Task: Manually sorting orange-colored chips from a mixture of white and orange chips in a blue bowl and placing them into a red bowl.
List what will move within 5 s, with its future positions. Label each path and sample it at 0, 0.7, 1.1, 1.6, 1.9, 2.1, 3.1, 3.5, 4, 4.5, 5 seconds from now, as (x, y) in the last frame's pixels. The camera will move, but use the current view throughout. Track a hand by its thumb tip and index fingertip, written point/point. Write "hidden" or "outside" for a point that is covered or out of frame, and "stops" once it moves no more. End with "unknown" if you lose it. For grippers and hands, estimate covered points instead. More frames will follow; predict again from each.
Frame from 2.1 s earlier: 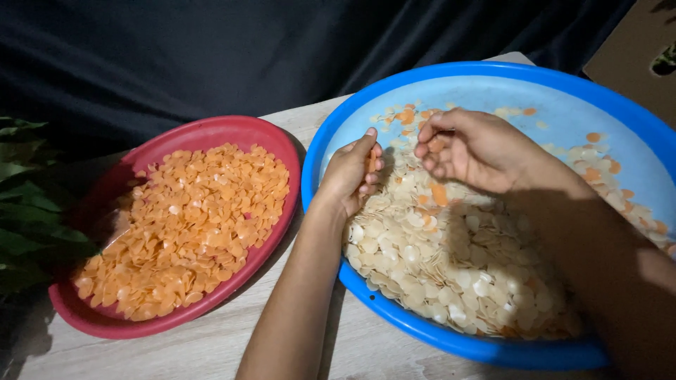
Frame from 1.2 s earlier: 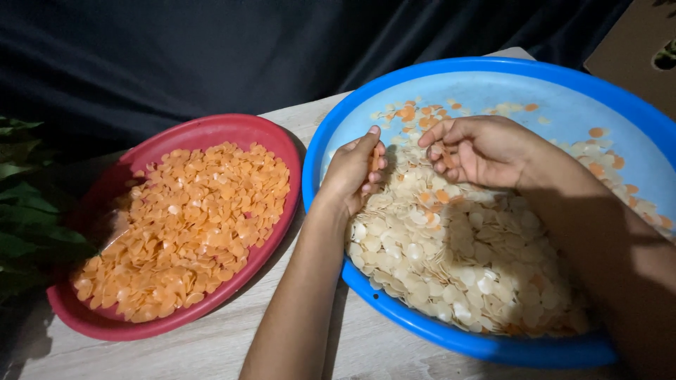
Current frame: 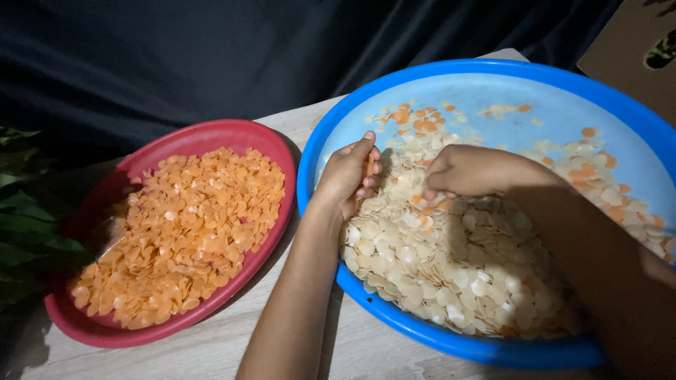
small bunch of orange chips: hidden (400, 187) (445, 174) hidden hidden hidden hidden hidden hidden hidden hidden
right hand: (426, 183)/(433, 202) (384, 206)/(381, 204) (415, 153)/(423, 181) (415, 175)/(405, 191) (416, 188)/(426, 186) (419, 194)/(426, 196) (442, 147)/(437, 148) (431, 156)/(427, 158) (451, 173)/(470, 176) (455, 163)/(466, 170) (451, 173)/(452, 172)

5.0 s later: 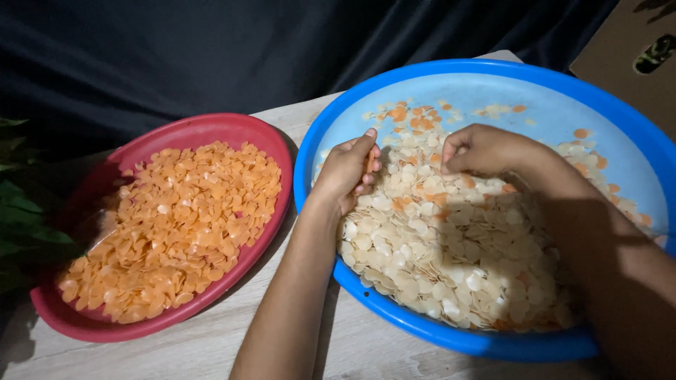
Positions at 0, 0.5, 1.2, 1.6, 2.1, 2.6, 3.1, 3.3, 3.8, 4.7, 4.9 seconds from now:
small bunch of orange chips: hidden hidden hidden hidden (415, 183) (425, 178) (418, 220) (417, 238) (410, 201) (398, 134) (389, 147)
left hand: (374, 130)/(378, 153) (373, 130)/(378, 152) (373, 130)/(377, 152) (375, 130)/(379, 153) (376, 130)/(380, 153) (375, 131)/(379, 153) (375, 130)/(379, 152) (376, 129)/(380, 152) (376, 129)/(380, 152) (384, 129)/(395, 161) (381, 130)/(397, 158)
right hand: (447, 171)/(448, 169) (437, 163)/(434, 155) (426, 152)/(428, 161) (418, 167)/(413, 175) (402, 204)/(401, 200) (408, 168)/(405, 173) (419, 253)/(419, 246) (423, 271)/(413, 260) (411, 258)/(415, 263) (393, 99)/(372, 107) (392, 102)/(369, 110)

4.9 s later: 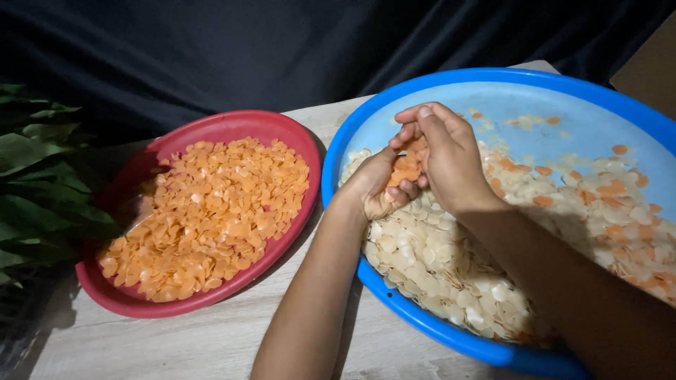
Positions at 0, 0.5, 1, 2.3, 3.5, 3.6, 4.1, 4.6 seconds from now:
handful of orange chips: (406, 169) (391, 156) (270, 142) hidden hidden hidden hidden hidden
left hand: (408, 136)/(422, 164) (388, 131)/(405, 146) (258, 128)/(265, 116) (465, 213)/(423, 157) (417, 181)/(411, 138) (413, 175)/(406, 132) (405, 174)/(406, 169) (413, 165)/(398, 150)
right hand: (423, 109)/(399, 116) (444, 107)/(419, 110) (444, 119)/(422, 133) (453, 164)/(452, 168) (462, 162)/(454, 148) (464, 148)/(459, 151) (477, 134)/(472, 124) (438, 196)/(429, 192)

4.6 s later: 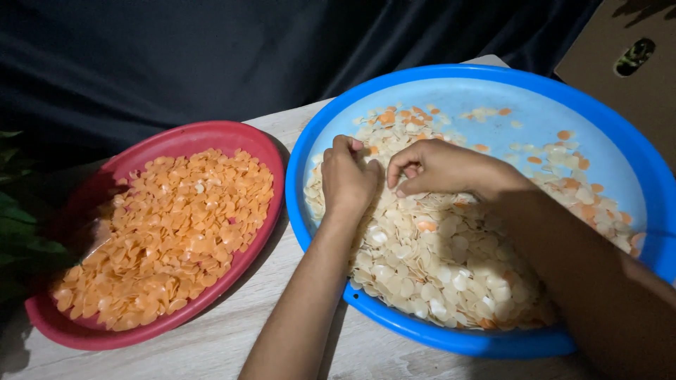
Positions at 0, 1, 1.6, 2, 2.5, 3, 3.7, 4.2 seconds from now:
left hand: (375, 164)/(359, 149) (369, 156)/(370, 154) (369, 155)/(371, 152) (369, 155)/(371, 152) (361, 147)/(363, 143) (363, 147)/(365, 143) (367, 133)/(400, 152) (345, 134)/(377, 141)
right hand: (401, 192)/(393, 189) (415, 161)/(413, 164) (410, 145)/(408, 152) (398, 178)/(401, 182) (392, 189)/(397, 191) (398, 193)/(402, 198) (391, 149)/(384, 151) (425, 97)/(407, 96)

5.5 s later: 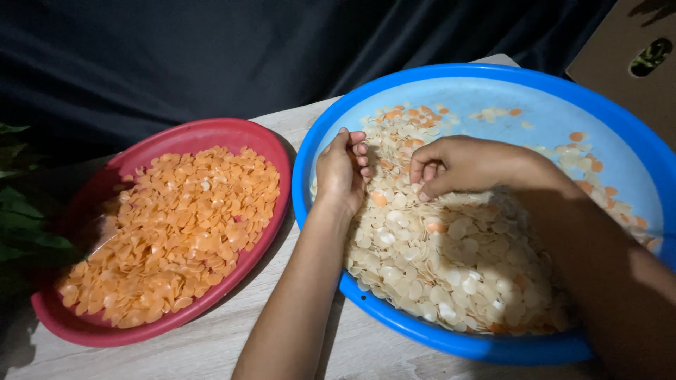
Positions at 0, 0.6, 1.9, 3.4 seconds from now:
right hand: (421, 200)/(419, 188) (390, 176)/(385, 177) (379, 213)/(366, 215) (411, 195)/(402, 200)

